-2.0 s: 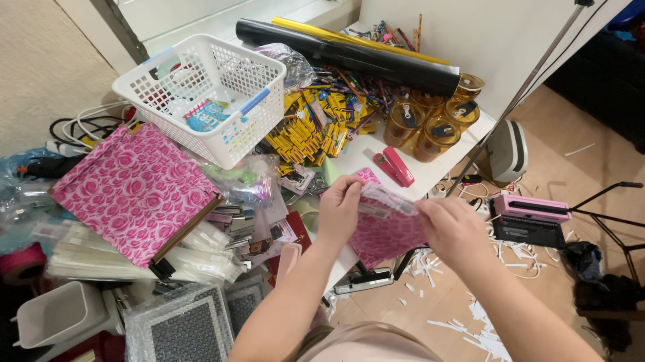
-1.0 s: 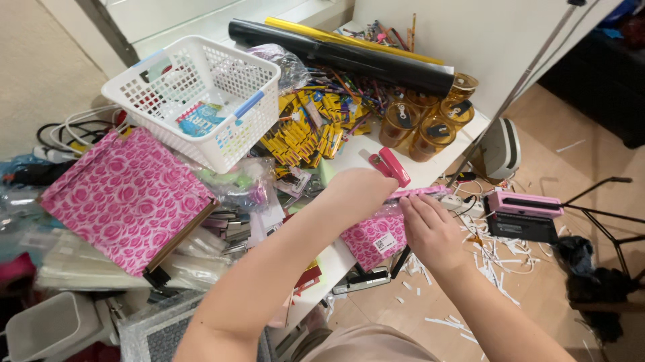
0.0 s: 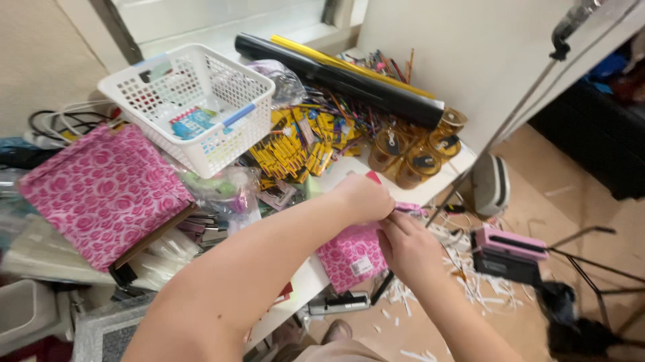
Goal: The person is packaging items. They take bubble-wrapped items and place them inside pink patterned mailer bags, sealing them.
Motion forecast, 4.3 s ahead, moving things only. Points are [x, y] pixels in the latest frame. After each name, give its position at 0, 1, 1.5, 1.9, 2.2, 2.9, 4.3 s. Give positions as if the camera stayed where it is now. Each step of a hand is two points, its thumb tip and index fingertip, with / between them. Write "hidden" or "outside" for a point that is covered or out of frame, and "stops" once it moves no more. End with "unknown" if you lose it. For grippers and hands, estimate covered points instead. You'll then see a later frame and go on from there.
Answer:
pink rose-patterned mailer bag: [403, 210] [379, 200] [370, 206] [373, 203] [372, 206] [373, 219] [371, 217]
left hand: [381, 198]/[378, 206] [359, 206]/[362, 189] [361, 215]/[358, 199] [350, 205]/[353, 196] [346, 211]/[345, 191] [333, 206]/[336, 198] [345, 195]/[337, 201]
right hand: [379, 231]/[379, 221] [371, 225]/[372, 200] [374, 210]/[376, 208] [365, 220]/[367, 210] [360, 220]/[364, 212] [415, 211]/[420, 206] [409, 204]/[410, 196]

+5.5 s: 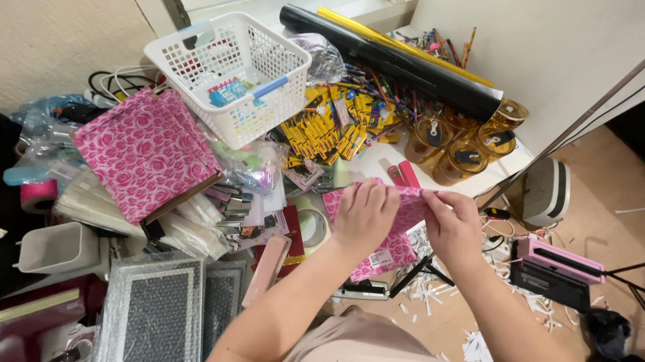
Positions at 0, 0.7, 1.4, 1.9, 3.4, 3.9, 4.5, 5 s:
pink rose-patterned mailer bag: [401, 206] [429, 203] [413, 223] [430, 207] [392, 222] [378, 232] [443, 253] [383, 232]
left hand: [391, 195]/[391, 190] [386, 217]/[387, 195] [391, 233]/[393, 220] [390, 218]/[389, 211] [369, 226]/[376, 210] [358, 248]/[335, 225] [415, 244]/[436, 226] [369, 262]/[338, 232]
right hand: [426, 202]/[424, 191] [467, 231]/[490, 206] [441, 216]/[440, 202] [446, 211]/[453, 185] [418, 250]/[420, 257] [418, 256]/[421, 246] [446, 252]/[474, 249] [422, 247]/[413, 249]

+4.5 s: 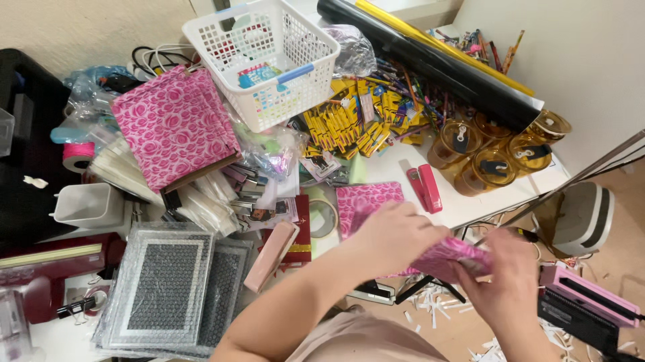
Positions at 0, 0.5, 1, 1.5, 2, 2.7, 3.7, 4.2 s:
pink rose-patterned mailer bag: [443, 256] [389, 232] [383, 234] [417, 242] [400, 232] [395, 227] [400, 222] [400, 222]
pink rose-patterned mailer bag: [368, 204] [384, 220] [399, 235] [414, 250] hidden hidden hidden hidden
pink rose-patterned mailer bag: [175, 128] [175, 128] [175, 128] [175, 128] [175, 128] [164, 123] [97, 139] [265, 259]
left hand: [421, 247]/[446, 232] [373, 259]/[346, 226] [365, 239]/[343, 230] [374, 245]/[368, 217] [369, 257]/[370, 237] [199, 175]/[191, 141] [57, 165]/[93, 159] [190, 217]/[190, 230]
right hand: [453, 260]/[484, 262] [431, 254]/[421, 254] [409, 267]/[421, 235] [419, 255]/[423, 236] [439, 240]/[435, 239] [418, 260]/[438, 250] [322, 294]/[322, 286] [335, 312]/[332, 305]

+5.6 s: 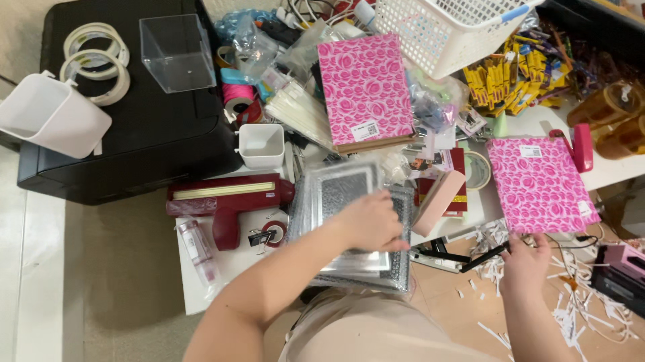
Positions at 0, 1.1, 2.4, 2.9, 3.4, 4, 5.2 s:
pink rose-patterned mailer bag: [539, 185] [559, 173] [636, 163] [594, 169] [561, 188] [548, 190] [587, 165]
bubble-wrapped picture frame: [346, 211] [501, 242] outside outside [635, 267] [623, 265] [602, 249]
left hand: [411, 250]/[385, 241] [473, 205]/[468, 188] [579, 181]/[585, 172] [540, 168]/[531, 152] [514, 200]/[498, 181] [506, 155]/[504, 138] [534, 185]/[566, 153]
right hand: [513, 238]/[531, 233] [568, 289]/[522, 262] outside outside [643, 302]/outside [627, 299]/[639, 285] [613, 282]/[618, 267]

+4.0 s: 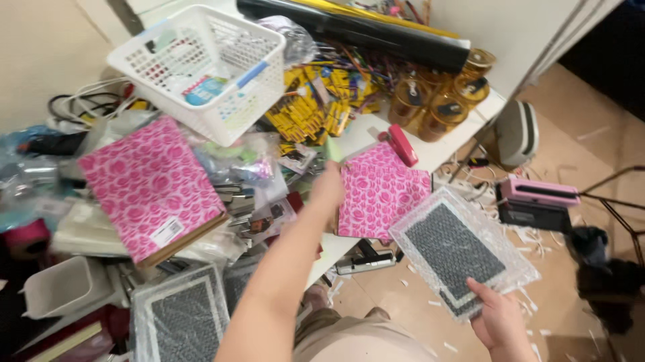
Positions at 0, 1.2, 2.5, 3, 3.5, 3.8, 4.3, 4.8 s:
pink rose-patterned mailer bag: [383, 201] [381, 183] [369, 193] [379, 177] [383, 177] [382, 183] [377, 185] [382, 192]
bubble-wrapped picture frame: [459, 249] [439, 240] [439, 256] [410, 270] [439, 254] [428, 256] [432, 251] [462, 250]
left hand: [336, 183]/[332, 165] [348, 218]/[357, 182] [334, 229]/[332, 197] [360, 210]/[346, 197] [363, 220]/[363, 206] [360, 237]/[367, 219] [365, 230]/[335, 212] [378, 220]/[369, 200]
right hand: [471, 281]/[479, 260] [456, 269]/[459, 251] [461, 279]/[460, 266] [437, 291]/[441, 281] [465, 272]/[457, 266] [454, 274]/[445, 270] [455, 276]/[448, 266] [496, 260]/[481, 252]

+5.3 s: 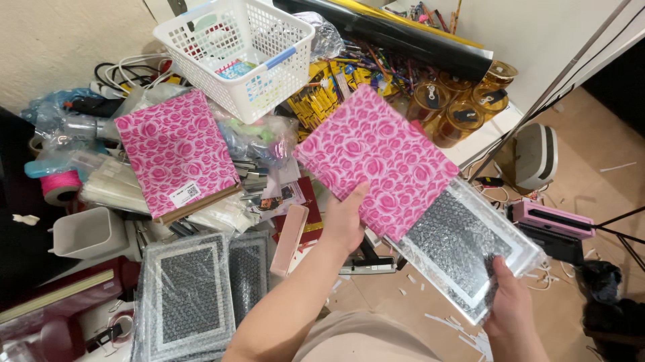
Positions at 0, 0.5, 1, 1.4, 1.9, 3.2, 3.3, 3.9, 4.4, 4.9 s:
pink rose-patterned mailer bag: [376, 162] [384, 192] [380, 187] [384, 172] [394, 173] [389, 202] [390, 201] [398, 178] [394, 184] [418, 171]
bubble-wrapped picture frame: [459, 241] [457, 220] [467, 195] [478, 184] [471, 157] [400, 153] [401, 153] [400, 180] [412, 182] hidden
left hand: [365, 183]/[357, 172] [366, 203]/[373, 200] [371, 200]/[380, 201] [371, 186]/[386, 191] [405, 217]/[389, 219] [393, 146]/[364, 94] [396, 150]/[364, 101] [408, 167]/[393, 157] [395, 182]/[393, 164] [428, 155]/[424, 162]
right hand: [498, 260]/[492, 255] [480, 254]/[466, 236] [406, 239]/[420, 210] [415, 230]/[422, 205] [446, 214]/[447, 221] [411, 201]/[417, 198] [419, 195]/[420, 194] [437, 192]/[417, 187] [439, 179]/[427, 175] [474, 144]/[470, 135]

